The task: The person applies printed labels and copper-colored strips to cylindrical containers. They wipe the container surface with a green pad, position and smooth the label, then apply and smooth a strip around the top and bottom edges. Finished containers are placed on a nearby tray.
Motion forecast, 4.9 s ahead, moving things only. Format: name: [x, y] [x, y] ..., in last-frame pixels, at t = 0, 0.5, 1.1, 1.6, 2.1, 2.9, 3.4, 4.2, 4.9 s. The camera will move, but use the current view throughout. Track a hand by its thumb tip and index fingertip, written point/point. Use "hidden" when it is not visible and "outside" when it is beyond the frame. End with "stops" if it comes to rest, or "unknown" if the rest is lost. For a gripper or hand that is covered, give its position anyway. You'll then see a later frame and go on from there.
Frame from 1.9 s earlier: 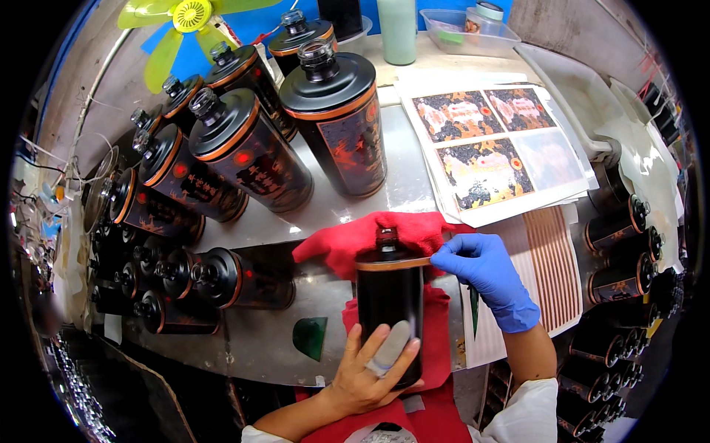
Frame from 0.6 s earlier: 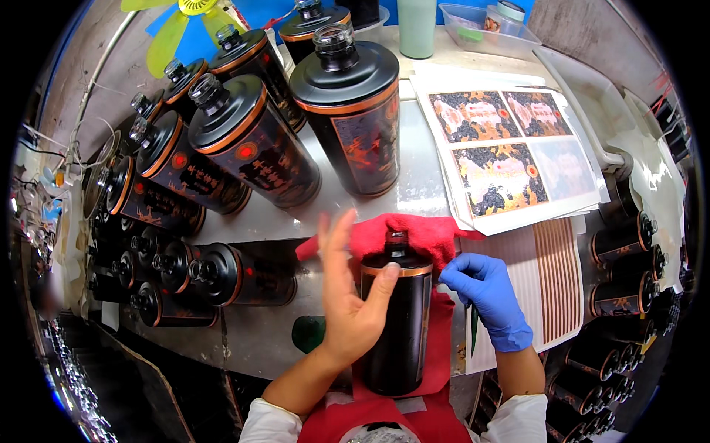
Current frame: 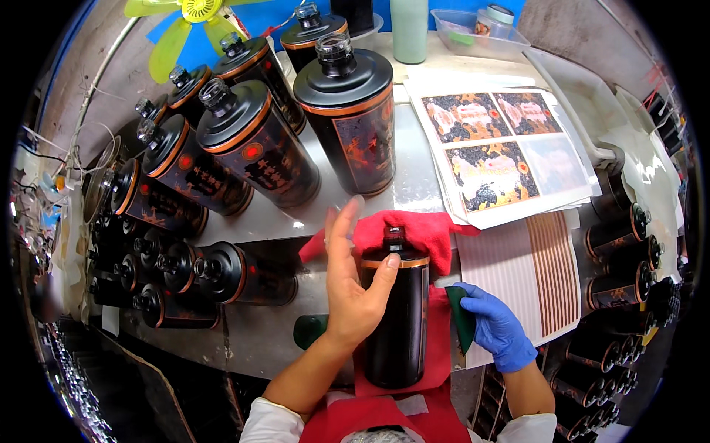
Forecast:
black bottle with printed label: [396, 315] [395, 319] [394, 307] [390, 301] [385, 295] [385, 308] [395, 314] stops
green squeegee pad: [460, 317] [467, 318] [438, 275] [413, 269] [415, 269] [436, 281] [511, 351] [431, 417] [502, 386]
copper-colored strip: [399, 264] [395, 258] [392, 252] [376, 254] [370, 254] [386, 252] [396, 250] stops
left hand: [387, 258]/[351, 204] [409, 261]/[354, 202] [405, 364]/[378, 324] [419, 378]/[398, 327] [415, 377]/[413, 336] [390, 391]/[352, 324] [372, 382]/[341, 323] [319, 433]/[411, 377] outside/[349, 364]
right hand: [470, 296]/[453, 285] [476, 302]/[466, 283] [442, 261]/[454, 234] [423, 265]/[436, 235] [429, 265]/[442, 234] [444, 267]/[451, 247] [529, 330]/[522, 331] [421, 385]/[419, 379] [363, 421]/[361, 412]

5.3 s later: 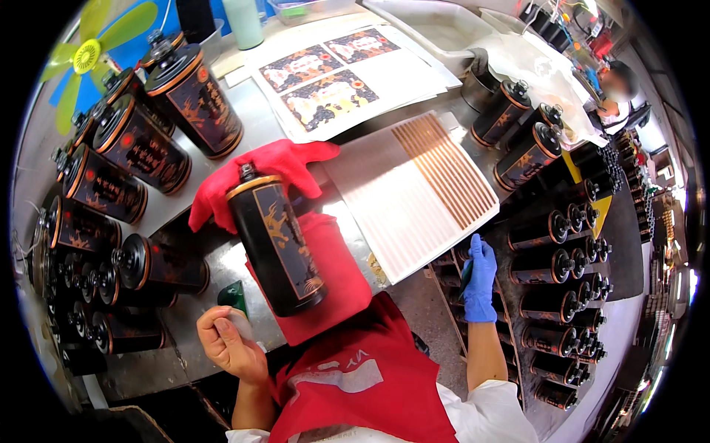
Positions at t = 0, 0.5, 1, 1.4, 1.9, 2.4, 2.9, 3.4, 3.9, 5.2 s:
green squeegee pad: [466, 274] [479, 290] [468, 364] [467, 305] [454, 273] [459, 273] [460, 270] [447, 267] hidden [389, 309]
copper-colored strip: hidden [453, 226] [378, 344] [358, 317] [351, 284] [357, 285] [361, 282] [353, 285] [335, 297] [316, 308]
left hand: [219, 324]/[223, 311] [233, 318]/[228, 309] [352, 328]/[359, 296] [301, 350]/[303, 349] [287, 316]/[286, 317] [292, 313]/[289, 317] [300, 310]/[274, 305] [290, 312]/[271, 302] [313, 313]/[262, 270] [321, 322]/[297, 262]
right hand: [467, 238]/[464, 242] [472, 256]/[469, 245] [424, 351]/[407, 338] [433, 277]/[433, 275] [421, 242]/[425, 246] [429, 243]/[433, 247] [433, 240]/[435, 242] [416, 242]/[418, 245] [388, 259]/[391, 260] [344, 292]/[347, 291]

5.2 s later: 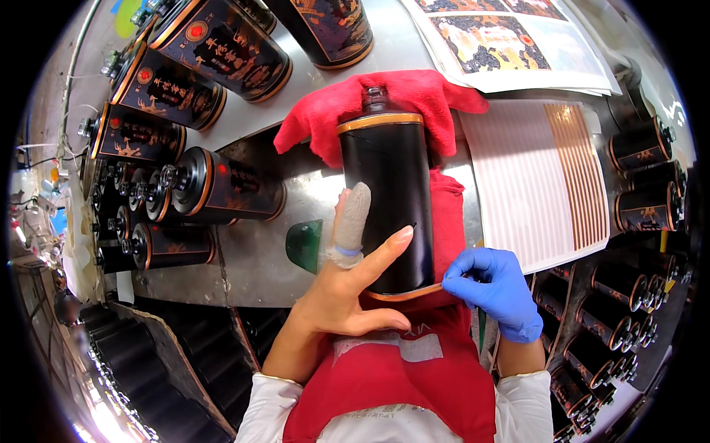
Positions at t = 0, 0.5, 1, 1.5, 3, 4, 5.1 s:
green squeegee pad: [481, 324] [474, 321] [467, 328] [471, 324] [464, 330] [455, 333] [502, 267]
left hand: [406, 314]/[407, 237] [397, 302]/[401, 239] [409, 295]/[371, 221] [403, 306]/[360, 224] [408, 299]/[341, 217] [380, 285]/[347, 217] [396, 285]/[347, 214]
right hand: [443, 284]/[445, 283] [435, 277]/[438, 277] [428, 283]/[428, 280] [435, 274]/[436, 272] [441, 280]/[447, 266] [426, 284]/[447, 257] [515, 254]/[504, 230]

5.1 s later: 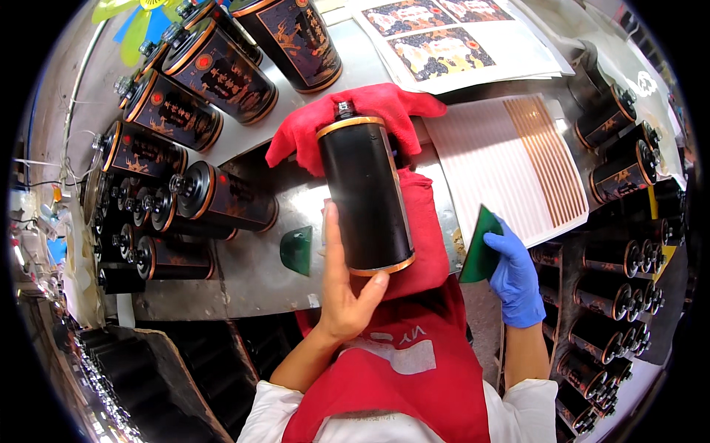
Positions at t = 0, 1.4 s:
green squeegee pad: [480, 248] [452, 268]
left hand: [379, 269]/[330, 206] [407, 280]/[345, 195]
right hand: [489, 233]/[478, 215] [446, 262]/[452, 240]

